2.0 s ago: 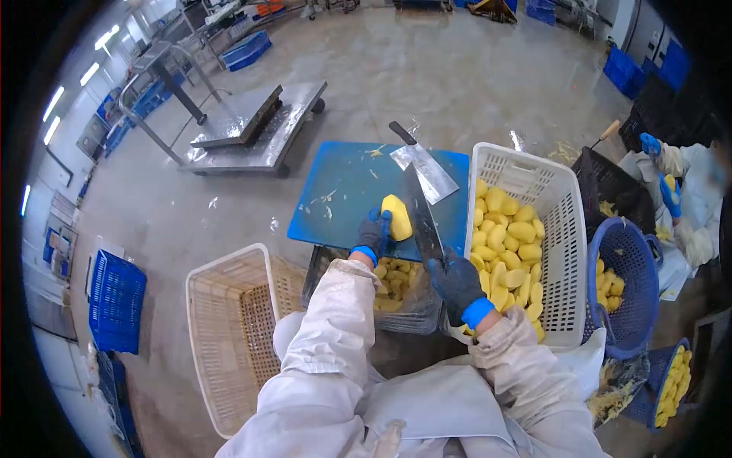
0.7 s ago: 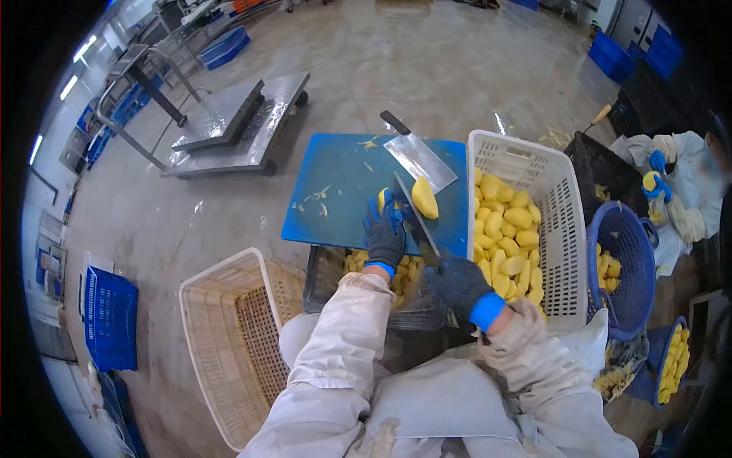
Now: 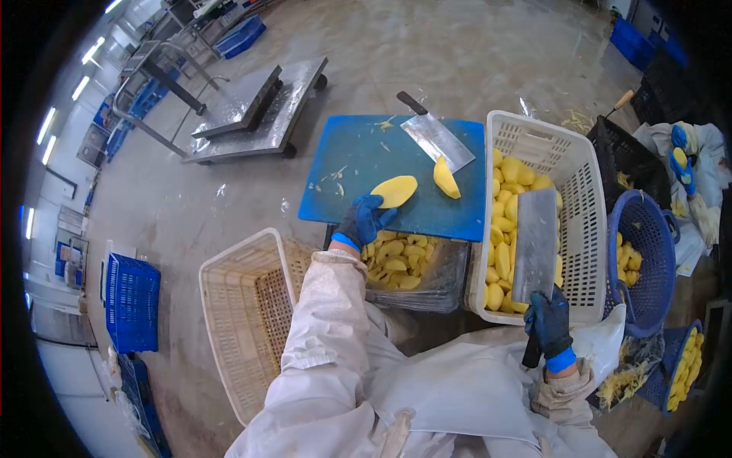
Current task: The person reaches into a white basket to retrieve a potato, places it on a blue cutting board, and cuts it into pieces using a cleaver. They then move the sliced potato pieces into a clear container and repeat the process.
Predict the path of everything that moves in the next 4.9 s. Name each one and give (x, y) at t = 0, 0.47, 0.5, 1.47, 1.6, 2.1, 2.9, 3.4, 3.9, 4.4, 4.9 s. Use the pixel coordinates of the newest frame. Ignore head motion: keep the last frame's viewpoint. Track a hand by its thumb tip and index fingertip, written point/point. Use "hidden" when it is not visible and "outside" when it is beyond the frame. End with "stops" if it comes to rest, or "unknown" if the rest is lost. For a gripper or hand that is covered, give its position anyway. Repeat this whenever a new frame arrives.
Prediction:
steel cleaver with black handle: (535, 254) (479, 231) (471, 228) (411, 192) (410, 195) (461, 186) (589, 236) (593, 236) (597, 243) (578, 251) (444, 229)
peeled potato, cut to a wedge: (395, 191) (401, 198) (401, 198) (399, 199) (391, 200) (387, 200) (418, 180) hidden hidden hidden hidden
long peeled potato half: (446, 177) (446, 177) (446, 177) (446, 177) (446, 177) (446, 177) (446, 177) (451, 173) (549, 198) (478, 200) (411, 198)
left hand: (379, 198)/(387, 191) (392, 198)/(384, 193) (394, 201)/(386, 194) (402, 210)/(397, 206) (394, 218)/(388, 206) (388, 222)/(380, 211) (437, 192)/(422, 175) (453, 169)/(454, 163) (537, 179)/(545, 174) (468, 184)/(475, 177) (399, 192)/(397, 186)
right hand: (534, 294)/(535, 288) (487, 280)/(488, 279) (481, 275)/(482, 275) (412, 227)/(418, 230) (413, 223)/(419, 224) (468, 224)/(466, 223) (582, 274)/(581, 272) (588, 271)/(586, 271) (591, 280)/(590, 277) (577, 295)/(576, 294) (454, 267)/(458, 263)

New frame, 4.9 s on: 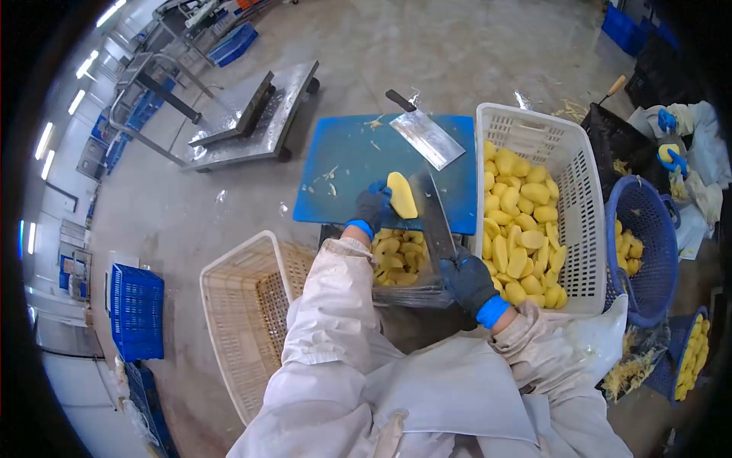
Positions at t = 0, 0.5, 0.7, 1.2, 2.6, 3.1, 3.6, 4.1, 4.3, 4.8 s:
steel cleaver with black handle: (433, 223) (416, 203) (414, 196) (419, 190) (416, 202) (395, 198) (389, 199) (367, 215) (384, 210) (417, 211)
long peeled potato half: (401, 195) (399, 196) (400, 195) (387, 199) stops
left hand: (389, 189)/(387, 183) (390, 188)/(385, 184) (392, 188)/(386, 184) (378, 202)/(377, 196) (371, 208)/(367, 202) (371, 209)/(367, 203) (371, 209)/(366, 203) (373, 208)/(365, 205) (372, 208)/(366, 206) (372, 208)/(368, 200)
right hand: (445, 260)/(450, 257) (430, 241)/(437, 240) (426, 240)/(432, 241) (423, 226)/(423, 227) (428, 226)/(434, 231) (411, 216)/(419, 229) (423, 231)/(431, 228) (403, 244)/(407, 242) (415, 247)/(420, 243) (433, 238)/(440, 247)

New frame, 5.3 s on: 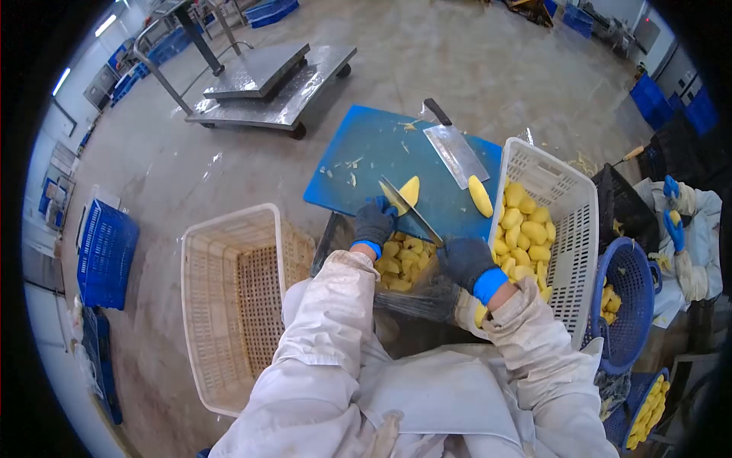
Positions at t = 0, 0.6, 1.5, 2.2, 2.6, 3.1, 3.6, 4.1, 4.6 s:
steel cleaver with black handle: (413, 213) (498, 282) (528, 295) (423, 229) (437, 206) (467, 296) (495, 303) (509, 284) (501, 273)
long peeled potato half: (405, 196) (407, 197) (403, 207) (400, 214) (365, 204) (493, 224) hidden hidden hidden
long peeled potato wedge: (480, 196) (480, 196) (480, 196) (480, 196) (480, 196) (480, 196) (474, 203) (471, 206) (439, 219)
left hand: (393, 209)/(386, 203) (399, 188)/(405, 181) (413, 203)/(410, 185) (392, 207)/(385, 203) (367, 208)/(361, 199) (478, 208)/(480, 200) (474, 205)/(477, 179) (469, 202)/(473, 175) (425, 219)/(426, 208)
right hand: (442, 252)/(448, 248) (504, 318)/(501, 320) (525, 334)/(523, 334) (433, 269)/(436, 268) (453, 251)/(456, 247) (496, 331)/(493, 318) (511, 341)/(510, 334) (516, 327)/(517, 325) (508, 316)/(507, 318)

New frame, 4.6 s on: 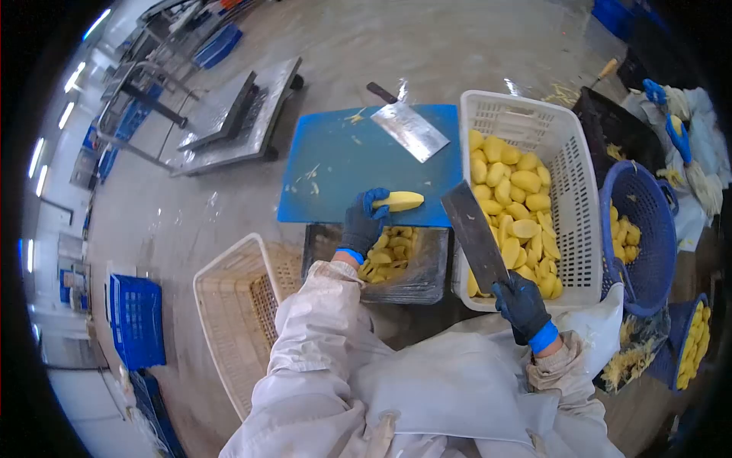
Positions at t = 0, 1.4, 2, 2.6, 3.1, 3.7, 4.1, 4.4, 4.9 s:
steel cleaver with black handle: (477, 240) (369, 221) (420, 192) (426, 238) (613, 230) (613, 233) (605, 226) (552, 220) (392, 189)
long peeled potato wedge: (400, 202) (371, 200) (353, 209) (346, 184) (508, 256) hidden hidden hidden hidden
small potato offcut: hidden hidden (390, 205) (390, 225) hidden hidden hidden hidden hidden
peeled potato with a blemish: hidden hidden hidden hidden hidden (546, 190) (551, 203) (397, 186) (383, 190)
left hand: (384, 206)/(382, 194) (362, 217)/(357, 210) (342, 220)/(339, 212) (333, 202)/(327, 189) (495, 245)/(497, 234) (544, 212)/(548, 192) (558, 209)/(549, 195) (398, 167)/(388, 161) (373, 183)/(366, 174)
right hand: (495, 285)/(496, 287) (399, 251)/(400, 244) (435, 237)/(433, 231) (462, 258)/(465, 251) (611, 274)/(609, 269) (616, 268)/(613, 271) (610, 267)/(608, 270) (562, 272)/(561, 270) (413, 231)/(425, 227)

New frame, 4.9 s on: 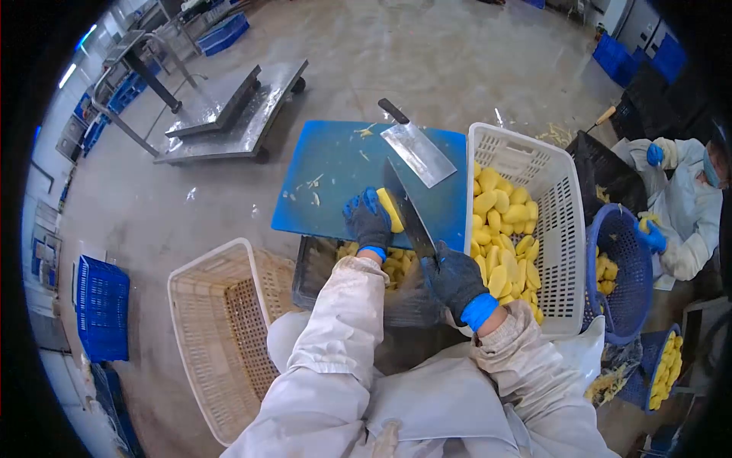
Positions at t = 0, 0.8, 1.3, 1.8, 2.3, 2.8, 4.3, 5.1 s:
steel cleaver with black handle: (409, 213) (422, 225) (535, 266) (520, 271) (483, 219) (459, 250) (324, 278) (401, 235)
peeled potato with a blemish: (389, 211) (384, 211) (367, 220) (382, 210) (403, 263) (388, 334) (374, 304) (350, 330)
left hand: (380, 202)/(373, 192) (377, 200)/(367, 186) (353, 211)/(348, 200) (389, 224)/(365, 189) (424, 283)/(410, 252) (406, 337)/(394, 305) (368, 309)/(375, 285) (335, 300)/(376, 295)
right hand: (427, 258)/(437, 254) (446, 270)/(447, 263) (538, 308)/(537, 307) (530, 312)/(529, 314) (475, 283)/(474, 271) (437, 320)/(440, 303) (382, 343)/(381, 318) (418, 296)/(415, 280)

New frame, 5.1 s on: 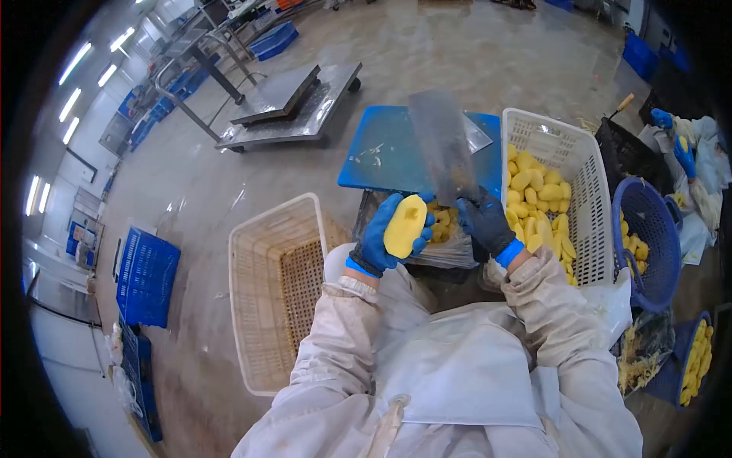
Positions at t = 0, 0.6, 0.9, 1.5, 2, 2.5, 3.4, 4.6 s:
steel cleaver with black handle: (445, 153) (608, 176) (624, 201) (623, 220) (618, 208) (478, 160) (431, 154) (559, 212)
peeled potato half: (454, 151) (454, 151) (469, 147) hidden hidden hidden hidden hidden
oval peeled potato: hidden hidden hidden (515, 197) (546, 200) (440, 166) (426, 167) hidden
left hand: (396, 196)/(427, 198) (487, 177)/(477, 162) (480, 155)/(471, 136) (523, 206)/(516, 197) (550, 205)/(545, 188) (435, 164)/(428, 153) (433, 168)/(425, 160) (448, 159)/(445, 143)
right hand: (459, 201)/(457, 192) (600, 217)/(599, 216) (617, 234)/(617, 234) (621, 247)/(619, 245) (614, 237)/(613, 237) (490, 196)/(491, 198) (444, 186)/(447, 185) (572, 242)/(568, 244)

